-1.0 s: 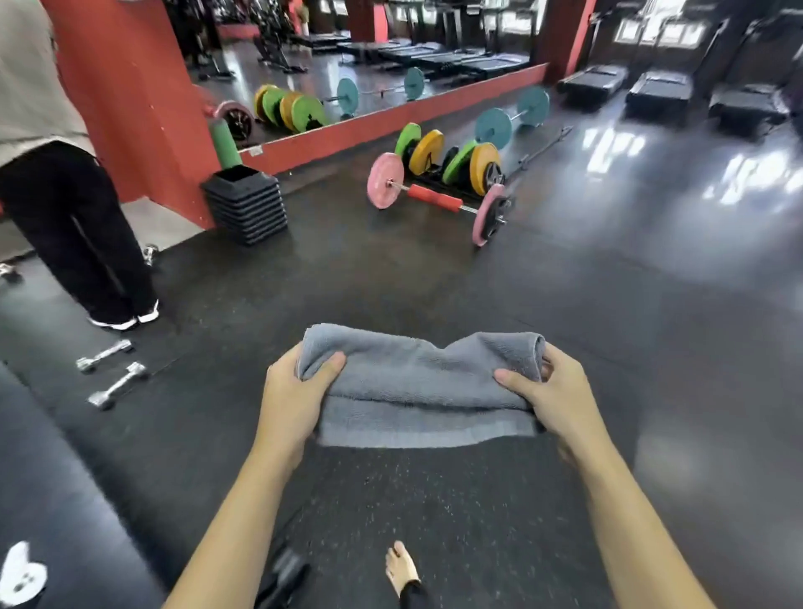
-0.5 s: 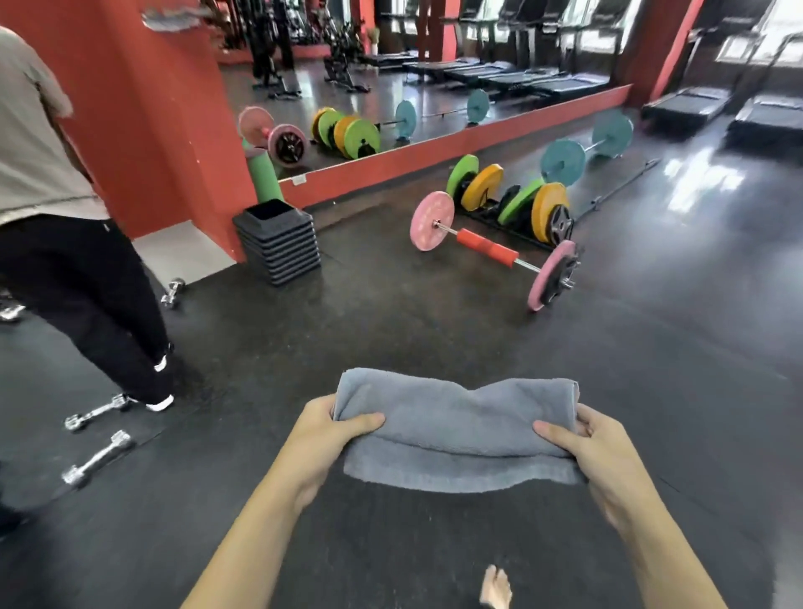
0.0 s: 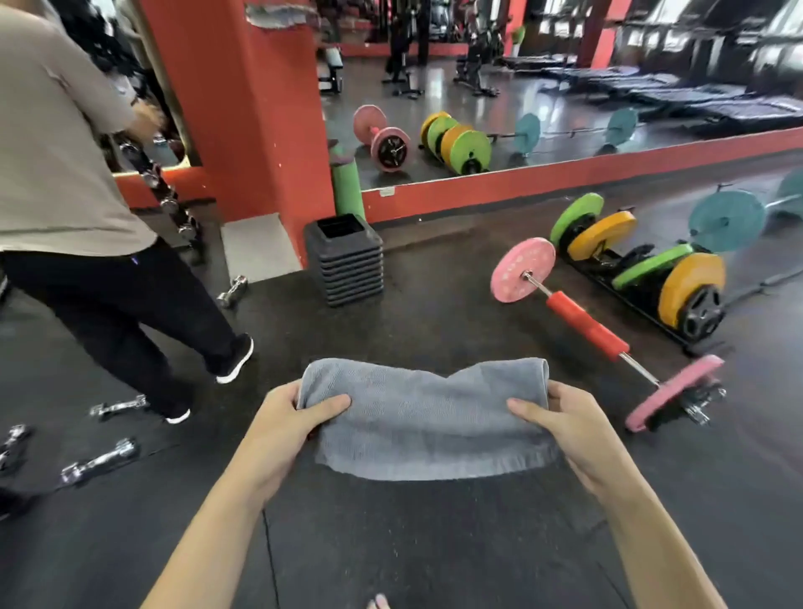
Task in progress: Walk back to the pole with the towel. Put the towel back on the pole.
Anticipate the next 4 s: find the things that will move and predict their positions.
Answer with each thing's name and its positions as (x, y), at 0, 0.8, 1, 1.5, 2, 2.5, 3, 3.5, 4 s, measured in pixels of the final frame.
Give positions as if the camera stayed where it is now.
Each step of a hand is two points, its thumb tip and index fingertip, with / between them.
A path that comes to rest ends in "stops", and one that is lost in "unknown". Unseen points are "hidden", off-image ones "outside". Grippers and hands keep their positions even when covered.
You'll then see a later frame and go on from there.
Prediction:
folded gray towel: (430, 422) (403, 175) (387, 143) (333, 100) (302, 28) outside (277, 4) stops
left hand: (346, 399)/(351, 391) (365, 164)/(367, 163) (353, 128)/(351, 136) (300, 86)/(302, 92) (270, 6)/(265, 11) outside outside outside outside/(258, 7)
right hand: (509, 403)/(507, 394) (433, 164)/(432, 166) (413, 132)/(411, 133) (355, 90)/(352, 90) (324, 20)/(324, 20) outside (299, 2)/outside (299, 4)/outside outside/(299, 7)

